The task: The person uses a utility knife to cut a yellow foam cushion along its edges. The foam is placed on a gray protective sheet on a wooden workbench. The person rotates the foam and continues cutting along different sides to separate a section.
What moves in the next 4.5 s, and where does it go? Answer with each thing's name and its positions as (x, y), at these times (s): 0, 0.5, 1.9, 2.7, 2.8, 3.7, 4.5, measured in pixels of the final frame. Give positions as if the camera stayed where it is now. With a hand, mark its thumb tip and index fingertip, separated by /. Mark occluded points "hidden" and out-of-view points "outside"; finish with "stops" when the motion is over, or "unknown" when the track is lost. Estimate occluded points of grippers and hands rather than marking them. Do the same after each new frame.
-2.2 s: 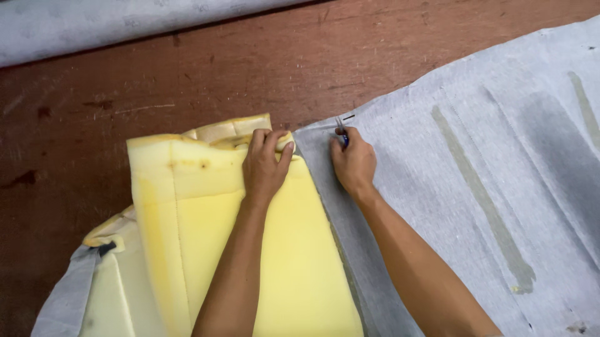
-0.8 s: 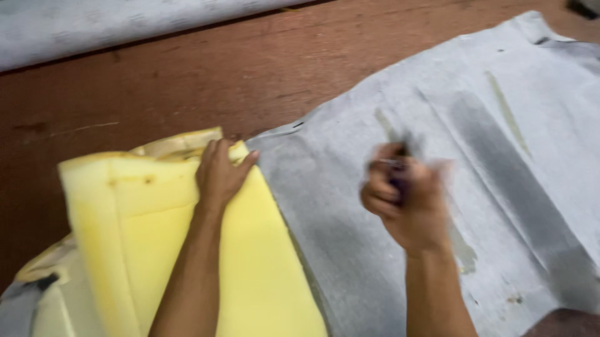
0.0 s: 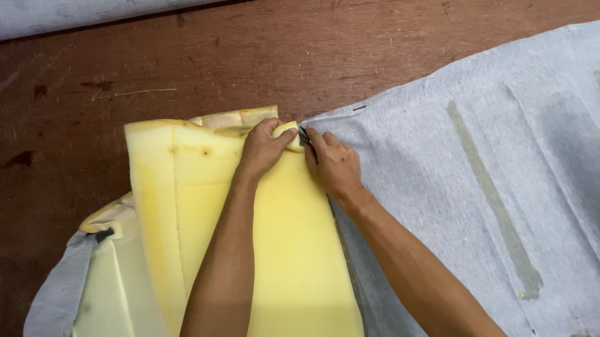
yellow foam cushion: (239, 234) (238, 235) (239, 236) (226, 260) (225, 256) (232, 273) (210, 295)
blue thread snips: (307, 137) (307, 139) (309, 136) (408, 241) (428, 233) (526, 214) (375, 231)
left hand: (295, 131)/(287, 134) (294, 131)/(286, 133) (286, 130)/(286, 134) (323, 199)/(328, 188) (371, 257)/(364, 251) (333, 300)/(331, 293) outside
right hand: (307, 147)/(308, 128) (309, 145)/(308, 130) (309, 143)/(310, 130) (402, 235)/(401, 226) (420, 230)/(419, 222) (517, 214)/(520, 207) (374, 237)/(374, 231)

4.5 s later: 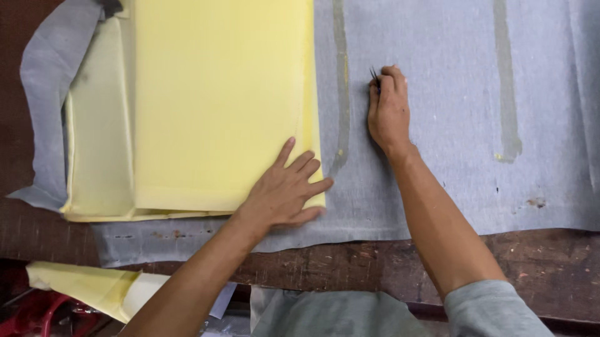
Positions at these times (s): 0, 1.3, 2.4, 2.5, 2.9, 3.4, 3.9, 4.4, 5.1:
yellow foam cushion: (220, 84) (234, 91) (212, 94) (183, 82) (202, 89) (195, 103) (201, 97) (197, 92) (189, 88)
blue thread snips: (377, 81) (353, 213) (371, 202) (375, 192) (359, 167) (329, 166) (355, 170) (452, 134) (458, 141)
left hand: (317, 213)/(327, 182) (331, 210)/(324, 199) (77, 88)/(105, 72) (28, 101)/(37, 89) (51, 125)/(106, 119) (64, 98)/(103, 104) (51, 82)/(59, 85) (79, 115)/(32, 99) (125, 69)/(90, 32)
right hand: (375, 87)/(376, 82) (349, 227)/(360, 214) (355, 201)/(353, 190) (361, 195)/(358, 185) (356, 178)/(355, 171) (320, 171)/(327, 158) (353, 179)/(355, 170) (450, 141)/(457, 127) (453, 146)/(463, 131)

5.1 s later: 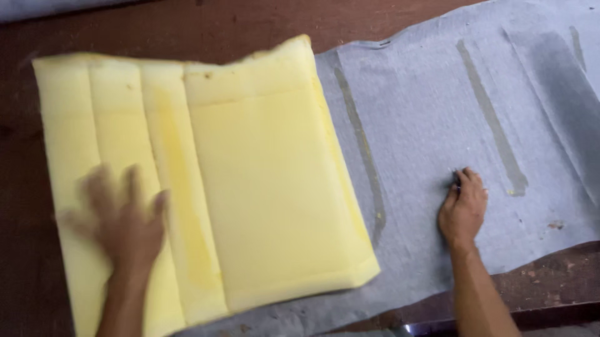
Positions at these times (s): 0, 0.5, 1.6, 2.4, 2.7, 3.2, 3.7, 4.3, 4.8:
yellow foam cushion: (202, 183) (220, 184) (190, 183) (187, 203) (195, 173) (195, 173) (208, 177) (209, 180) (211, 180)
blue thread snips: (457, 181) (456, 185) (451, 181) (455, 182) (445, 188) (415, 222) (392, 245) (399, 260) (392, 260)
left hand: (168, 193)/(131, 169) (90, 209)/(93, 218) (105, 190)/(106, 192) (314, 232)/(314, 200) (313, 212)/(310, 182) (365, 256)/(378, 240) (365, 252)/(376, 242) (367, 249)/(371, 240) (365, 250)/(371, 242)
right hand: (454, 185)/(458, 172) (453, 188)/(457, 176) (449, 187)/(454, 175) (454, 187)/(460, 171) (443, 191)/(443, 175) (416, 219)/(406, 204) (398, 254)/(386, 238) (398, 275)/(401, 249) (394, 280)/(397, 253)

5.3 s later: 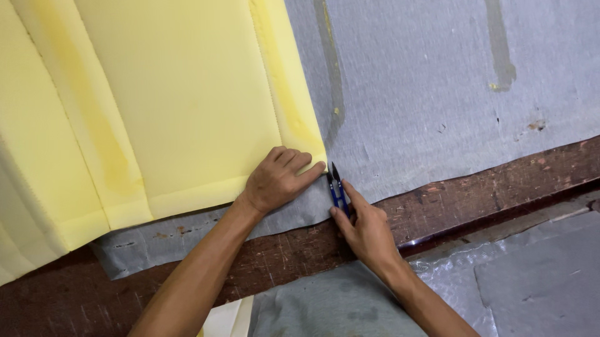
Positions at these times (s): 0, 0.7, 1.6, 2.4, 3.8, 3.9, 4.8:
blue thread snips: (337, 188) (334, 178) (330, 176) (338, 188) (331, 178) (333, 180) (333, 182)
right hand: (334, 210)/(346, 179) (326, 194)/(340, 160) (329, 192)/(339, 165) (337, 201)/(347, 174) (330, 192)/(339, 165) stops

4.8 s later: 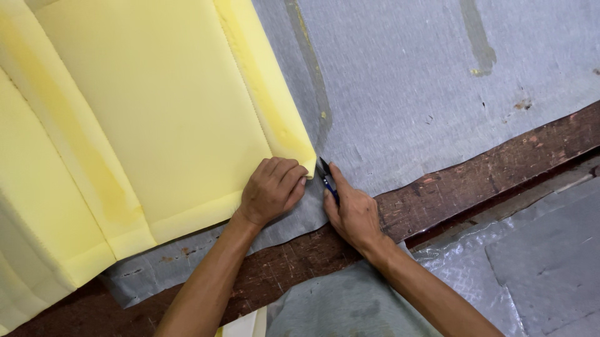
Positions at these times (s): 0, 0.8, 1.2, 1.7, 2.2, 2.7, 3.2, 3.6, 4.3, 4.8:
yellow foam cushion: (129, 120) (118, 121) (116, 121) (116, 120) (118, 122) (112, 122) (110, 128) (110, 126) stops
blue thread snips: (328, 181) (329, 181) (326, 176) (336, 180) (328, 174) (337, 172) (362, 153) (352, 160) (322, 164) (318, 159)
left hand: (303, 178)/(301, 170) (302, 180)/(300, 171) (302, 181)/(299, 172) (300, 179)/(297, 171) (299, 181)/(297, 172) (285, 170)/(285, 166) (320, 170)/(301, 153) (301, 152)/(297, 153) (306, 155)/(301, 152) (307, 156)/(301, 153)
right hand: (327, 193)/(335, 163) (327, 192)/(332, 162) (326, 188)/(332, 161) (333, 191)/(341, 164) (327, 185)/(333, 157) (335, 180)/(341, 156) (357, 163)/(369, 139) (346, 169)/(358, 142) (319, 174)/(325, 151) (317, 168)/(322, 142)

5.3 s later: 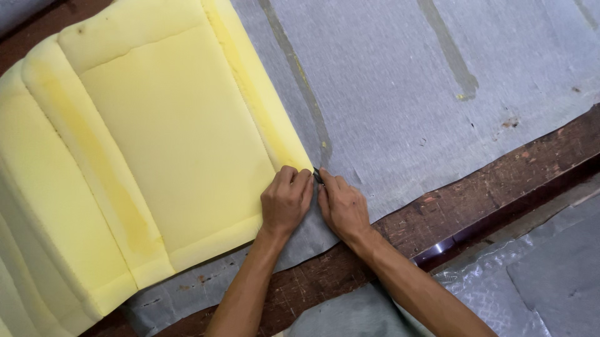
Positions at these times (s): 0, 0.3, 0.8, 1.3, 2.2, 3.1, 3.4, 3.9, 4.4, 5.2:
blue thread snips: (319, 178) (319, 178) (321, 182) (320, 177) (319, 174) (317, 170) (317, 170) (312, 164) stops
left hand: (311, 178)/(306, 176) (310, 179)/(306, 174) (305, 177)/(301, 172) (305, 178)/(301, 173) (303, 178)/(298, 174) (299, 178)/(294, 175) (291, 176)/(287, 174) (287, 174)/(285, 173) (279, 172)/(275, 171) (276, 173)/(272, 174)
right hand: (321, 187)/(322, 168) (322, 187)/(323, 169) (322, 188)/(322, 170) (319, 184)/(322, 165) (318, 182)/(323, 162) (317, 177)/(319, 159) (317, 178)/(322, 160) (312, 170)/(314, 156) stops

